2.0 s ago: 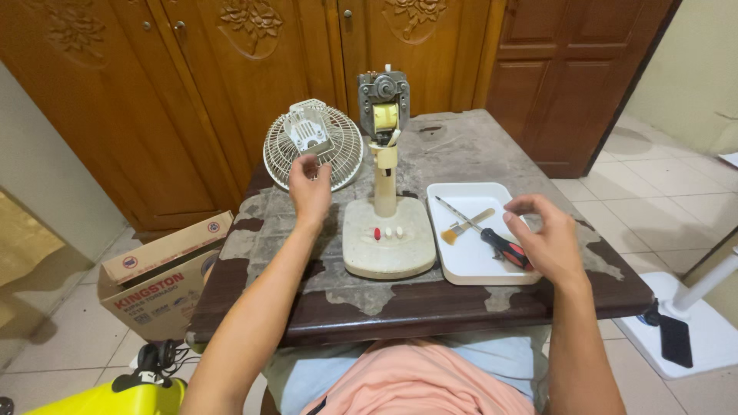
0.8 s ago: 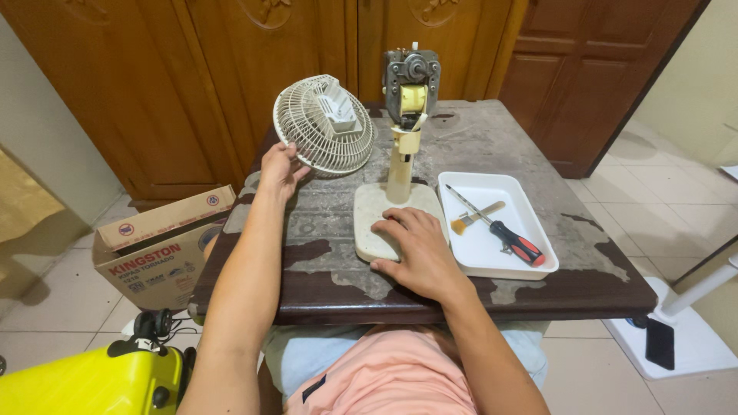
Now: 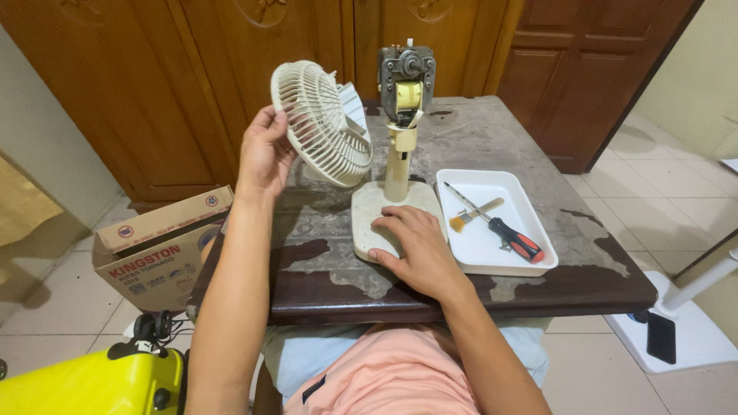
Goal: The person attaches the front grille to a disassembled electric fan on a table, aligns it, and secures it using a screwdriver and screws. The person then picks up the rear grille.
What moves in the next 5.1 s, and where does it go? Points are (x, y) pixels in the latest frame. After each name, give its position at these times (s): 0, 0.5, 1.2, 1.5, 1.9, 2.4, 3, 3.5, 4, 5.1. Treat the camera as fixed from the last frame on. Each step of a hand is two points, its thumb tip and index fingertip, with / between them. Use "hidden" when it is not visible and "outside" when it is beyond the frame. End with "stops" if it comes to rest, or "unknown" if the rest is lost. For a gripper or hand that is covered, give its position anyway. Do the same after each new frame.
cream fan grille with mounting plate: (322, 123) (287, 142) (296, 156) (297, 157) (345, 149) (371, 149) (407, 78) (415, 68) (410, 69) (410, 63)
left hand: (279, 110)/(291, 102) (219, 106)/(237, 103) (209, 104)/(223, 111) (214, 103)/(231, 108) (190, 109)/(239, 78) (289, 162)/(317, 110) (324, 103)/(318, 63) (308, 89)/(334, 80) (320, 93)/(320, 65) (319, 79)/(335, 74)
right hand: (372, 254)/(377, 225) (372, 253)/(377, 223) (367, 229)/(386, 174) (338, 204)/(351, 144) (427, 152)/(427, 124) (459, 145)/(464, 129) (504, 100)/(516, 58) (523, 58)/(510, 46) (513, 65)/(497, 60) (507, 60)/(486, 69)

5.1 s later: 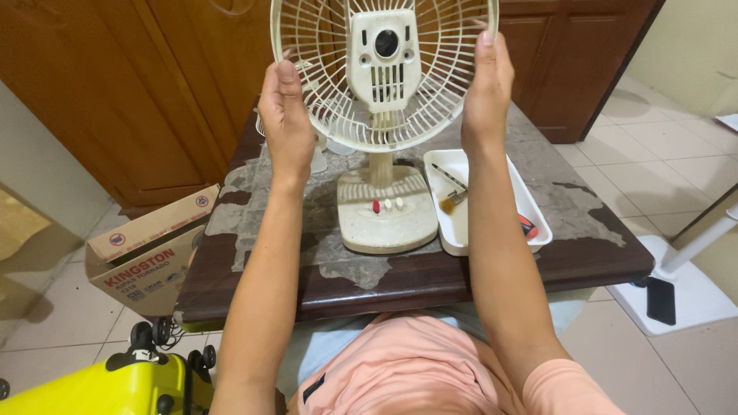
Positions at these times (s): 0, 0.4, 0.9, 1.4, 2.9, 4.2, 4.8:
left hand: (286, 69)/(305, 62) (290, 68)/(310, 86) (284, 59)/(294, 52) (305, 74)/(317, 96) (368, 128)/(360, 117) (353, 116)/(318, 86) (371, 129)/(280, 81)
right hand: (489, 33)/(468, 45) (474, 50)/(452, 41) (480, 50)/(464, 37) (463, 62)/(431, 67) (463, 70)/(434, 68) (474, 71)/(450, 62) (473, 74)/(452, 63)

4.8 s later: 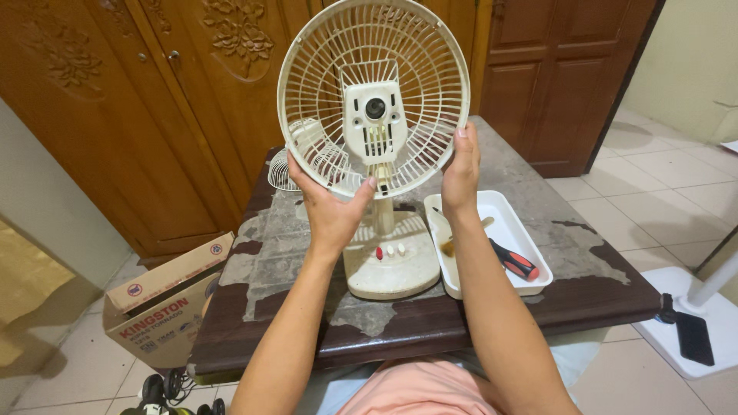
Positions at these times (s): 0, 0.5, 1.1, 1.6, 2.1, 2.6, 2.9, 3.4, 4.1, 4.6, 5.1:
left hand: (372, 181)/(289, 144) (373, 176)/(296, 142) (359, 176)/(296, 145) (355, 176)/(294, 148) (345, 171)/(300, 144) (313, 172)/(299, 149) (311, 170)/(301, 145) (320, 167)/(314, 141) (320, 168)/(296, 143) (329, 166)/(287, 143) (335, 166)/(291, 143)
right hand: (462, 129)/(442, 119) (463, 126)/(439, 123) (463, 130)/(441, 129) (461, 130)/(438, 121) (454, 132)/(433, 123) stops

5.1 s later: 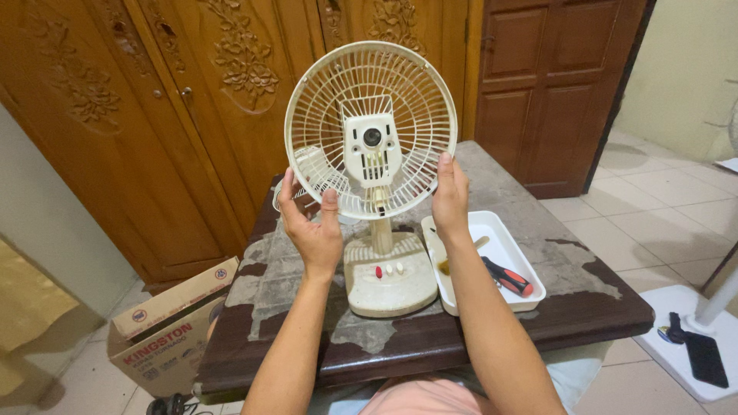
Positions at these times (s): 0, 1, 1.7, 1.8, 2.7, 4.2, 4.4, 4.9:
left hand: (333, 190)/(292, 170) (390, 219)/(293, 182) (390, 220)/(294, 184) (390, 219)/(294, 183) (389, 220)/(297, 187) (394, 220)/(305, 176) (385, 220)/(294, 180) (381, 222)/(287, 184)
right hand: (448, 155)/(423, 152) (448, 154)/(421, 154) (446, 158)/(427, 151) (445, 158)/(426, 156) (528, 164)/(519, 147) (467, 250)/(459, 246) (460, 252)/(451, 251) (450, 258)/(443, 257)

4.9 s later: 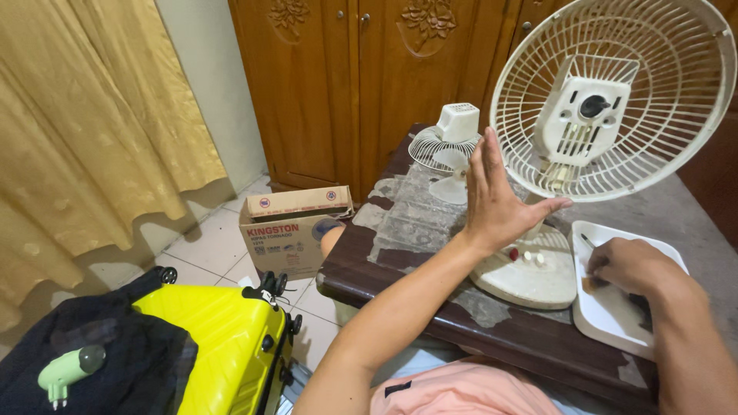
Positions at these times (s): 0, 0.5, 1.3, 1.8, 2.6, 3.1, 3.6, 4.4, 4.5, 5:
right hand: (601, 278)/(590, 273) (594, 284)/(590, 273) (607, 263)/(599, 258) (605, 267)/(596, 259) (603, 264)/(599, 260) (603, 261)/(595, 253) (613, 198)/(606, 182) (579, 134)/(585, 119) (573, 131)/(579, 118) (567, 131)/(574, 119)

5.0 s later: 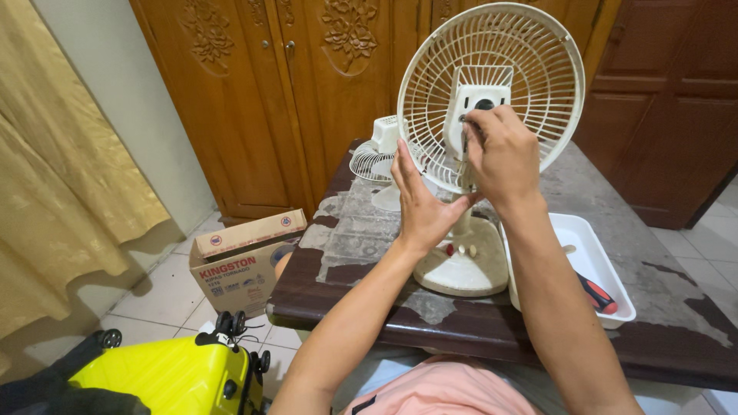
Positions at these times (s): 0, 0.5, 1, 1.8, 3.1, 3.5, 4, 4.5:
right hand: (466, 128)/(469, 117) (467, 131)/(464, 115) (463, 126)/(466, 117) (486, 128)/(490, 122) (554, 187)/(551, 182) (529, 216)/(523, 208) stops

